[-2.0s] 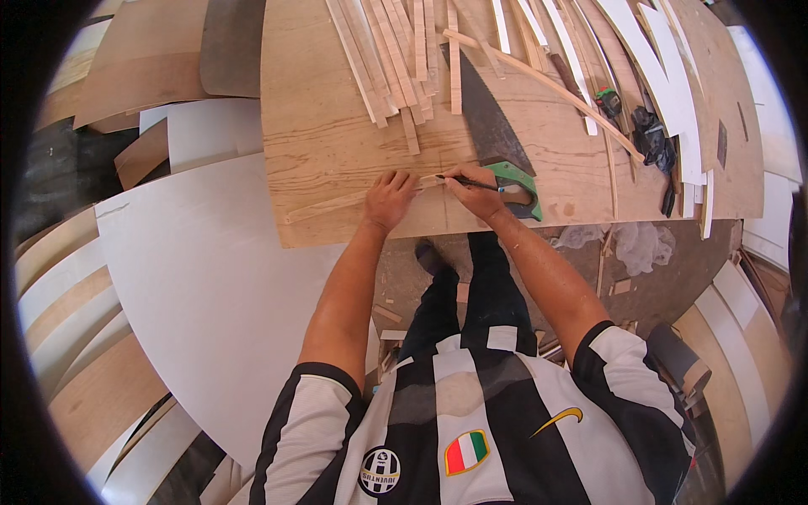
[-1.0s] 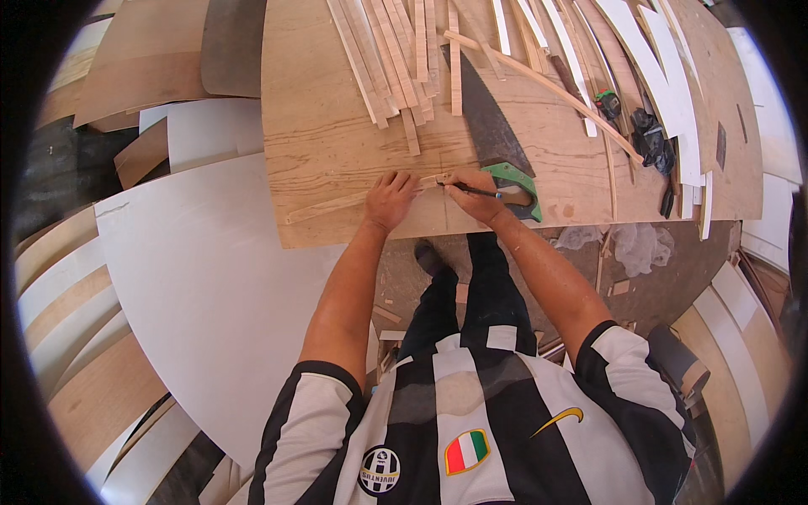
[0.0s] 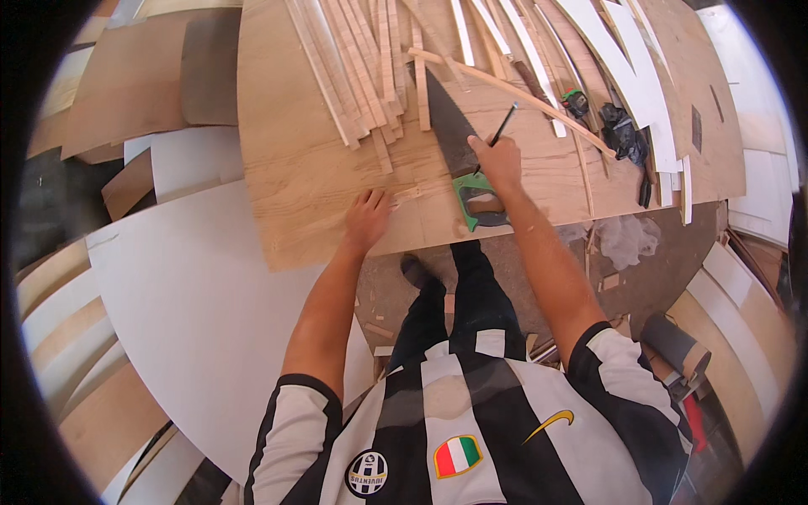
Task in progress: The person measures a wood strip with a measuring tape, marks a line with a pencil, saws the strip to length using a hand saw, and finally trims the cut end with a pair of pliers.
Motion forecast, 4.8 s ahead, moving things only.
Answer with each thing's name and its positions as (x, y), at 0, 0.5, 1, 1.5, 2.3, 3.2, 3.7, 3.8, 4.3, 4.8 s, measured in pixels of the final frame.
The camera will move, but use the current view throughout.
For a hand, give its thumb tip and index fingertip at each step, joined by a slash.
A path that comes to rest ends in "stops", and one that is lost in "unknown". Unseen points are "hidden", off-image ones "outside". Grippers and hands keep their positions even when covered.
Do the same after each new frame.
hand saw with green handle: (457, 149) (457, 149) (467, 157) (527, 317) (479, 367) (470, 306) (472, 305) (472, 306) (465, 315) (454, 302)
black pencil: (502, 125) (534, 122) stops
light wood strip: (350, 216) (374, 197) (369, 190) (412, 202) (465, 191) (458, 186) stops
light wood strip: (345, 211) (370, 190) (366, 181) (408, 193) (503, 148) (513, 154) stops
left hand: (395, 209)/(391, 193) (418, 187)/(417, 168) (411, 187)/(415, 170) (447, 235)/(457, 223) (511, 199)/(526, 196) (509, 228)/(522, 201) (501, 229)/(520, 203) (502, 230)/(522, 204) (502, 224)/(524, 199) (497, 230)/(517, 206)
right hand: (471, 143)/(481, 150) (491, 136)/(502, 135) (474, 235)/(473, 222) (485, 350)/(489, 360) (431, 375)/(431, 382) (418, 314)/(417, 320) (417, 313)/(417, 320) (418, 314)/(417, 322) (417, 314)/(415, 322) (403, 302)/(403, 310)

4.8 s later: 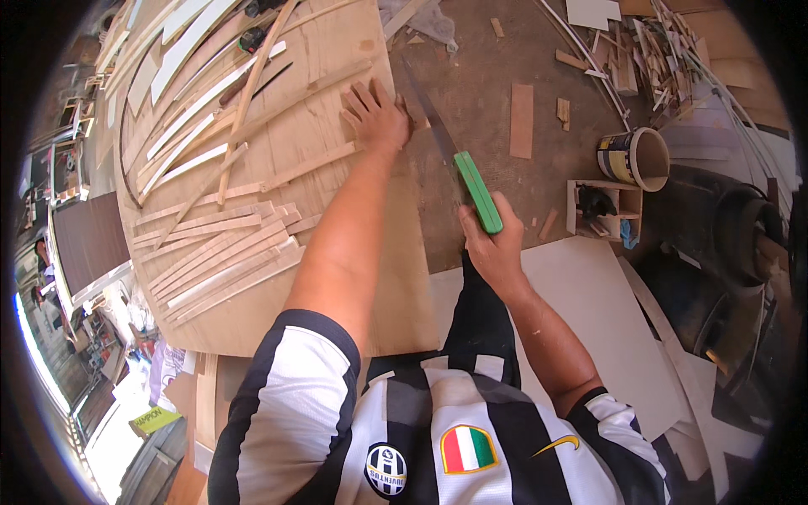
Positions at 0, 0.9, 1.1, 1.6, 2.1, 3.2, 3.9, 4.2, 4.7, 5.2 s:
hand saw with green handle: (449, 149) (441, 175) (438, 173) (436, 163) (434, 157) (429, 145) (432, 148) (430, 148) (426, 127) (430, 134)
left hand: (399, 98)/(371, 79) (409, 116)/(385, 91) stops
right hand: (461, 211)/(472, 211) (448, 243)/(455, 250) (446, 241)/(455, 248) (447, 231)/(455, 238) (442, 222)/(452, 226) (441, 198)/(447, 203) (445, 204)/(452, 211) (443, 206)/(450, 210) (435, 179)/(445, 182) (444, 189)/(451, 191)

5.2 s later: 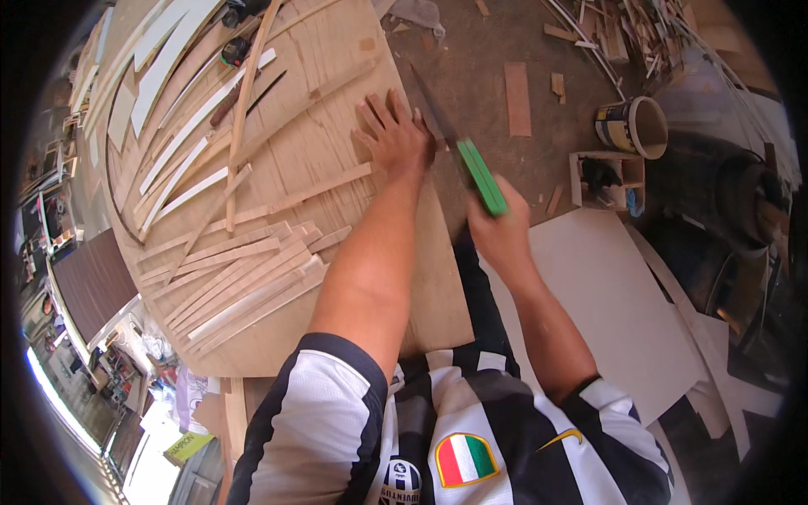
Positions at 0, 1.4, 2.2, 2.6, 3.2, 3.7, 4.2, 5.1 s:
hand saw with green handle: (453, 139) (455, 142) (447, 133) (454, 140) (448, 139) (442, 123) (457, 151) (458, 154)
right hand: (475, 195)/(481, 195) (470, 196)/(475, 197) (472, 187)/(477, 187) (477, 200)/(482, 198) (469, 195)/(474, 196) (461, 178)/(467, 176) (469, 197)/(474, 194) (469, 202)/(479, 205)

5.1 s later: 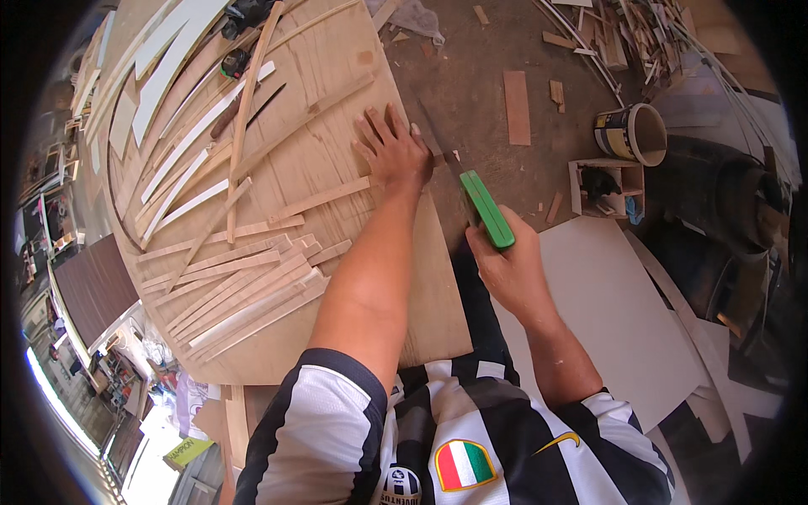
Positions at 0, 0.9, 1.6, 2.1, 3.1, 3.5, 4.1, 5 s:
hand saw with green handle: (457, 169) (457, 169) (445, 144) (457, 176) (449, 148) (453, 180) (498, 183) (395, 193)
light wood strip: hidden hidden (362, 184) (363, 185) (364, 188) (364, 187) (362, 186) (297, 210)
right hand: (468, 217)/(478, 220) (470, 220)/(474, 217) (458, 202)/(463, 201) (471, 227)/(478, 226) (469, 205)/(478, 208) (458, 214)/(465, 214) (500, 236)/(507, 237) (450, 263)/(447, 251)

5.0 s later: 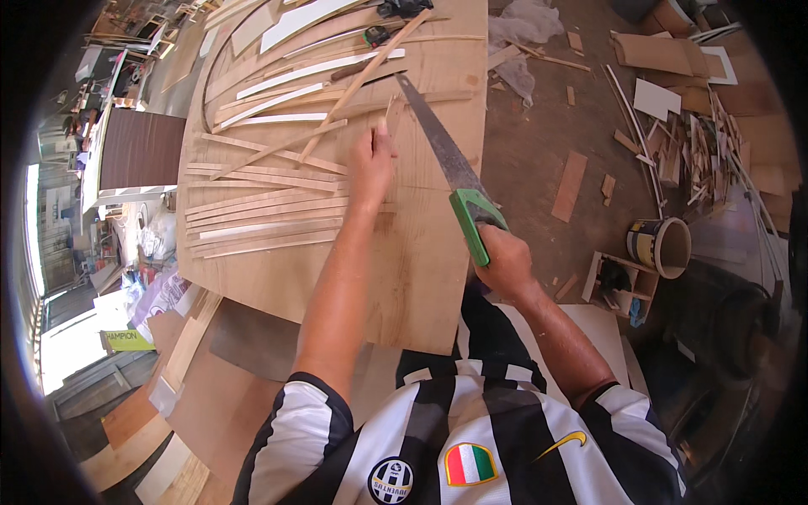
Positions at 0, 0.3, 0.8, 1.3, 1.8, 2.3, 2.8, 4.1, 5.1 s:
hand saw with green handle: (457, 174) (434, 187) (491, 174) (529, 194) (535, 200) (537, 192) (511, 190) (494, 199) (495, 182)
light wood strip: (383, 151) (369, 200) (403, 188) (419, 155) (433, 138) (431, 152) (420, 163) (423, 167) (423, 170)
left hand: (384, 126)/(387, 141) (356, 159)/(375, 172) (345, 166)/(364, 166) (364, 148)/(373, 149) (377, 146)/(377, 147) (464, 154)/(462, 137) (472, 150)/(463, 136) (469, 141)/(463, 120) (476, 141)/(463, 120)
right hand: (474, 246)/(476, 234) (468, 252)/(464, 240) (491, 235)/(497, 227) (522, 242)/(529, 241) (527, 247)/(533, 245) (525, 241)/(533, 240) (502, 239)/(508, 239) (482, 249)/(490, 249) (488, 229)/(496, 231)

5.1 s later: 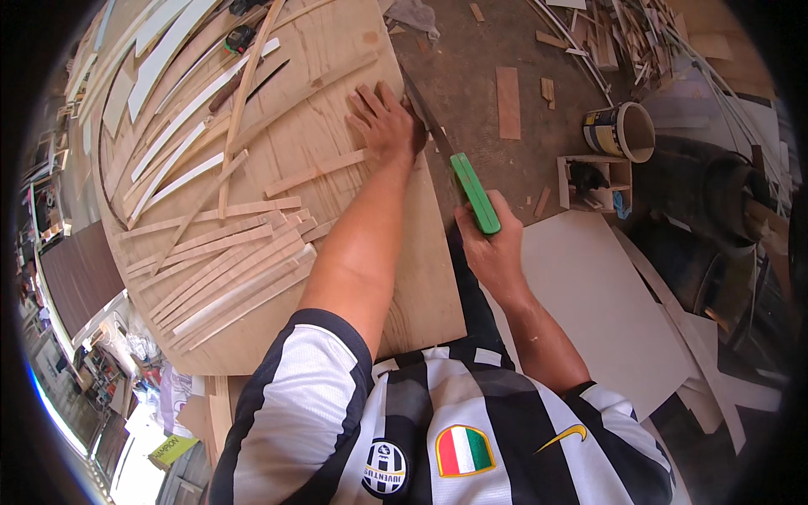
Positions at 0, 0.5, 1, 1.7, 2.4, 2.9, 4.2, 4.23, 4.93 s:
hand saw with green handle: (448, 151) (455, 157) (449, 160) (451, 162) (445, 147) (434, 123) (442, 128) (439, 121) (424, 114)
right hand: (460, 211)/(470, 210) (468, 217)/(477, 216) (460, 223)/(471, 221) (462, 225)/(472, 225) (458, 202)/(467, 199) (446, 174)/(454, 174) (455, 176)/(459, 168) (448, 166)/(453, 161) (435, 165)/(442, 158)

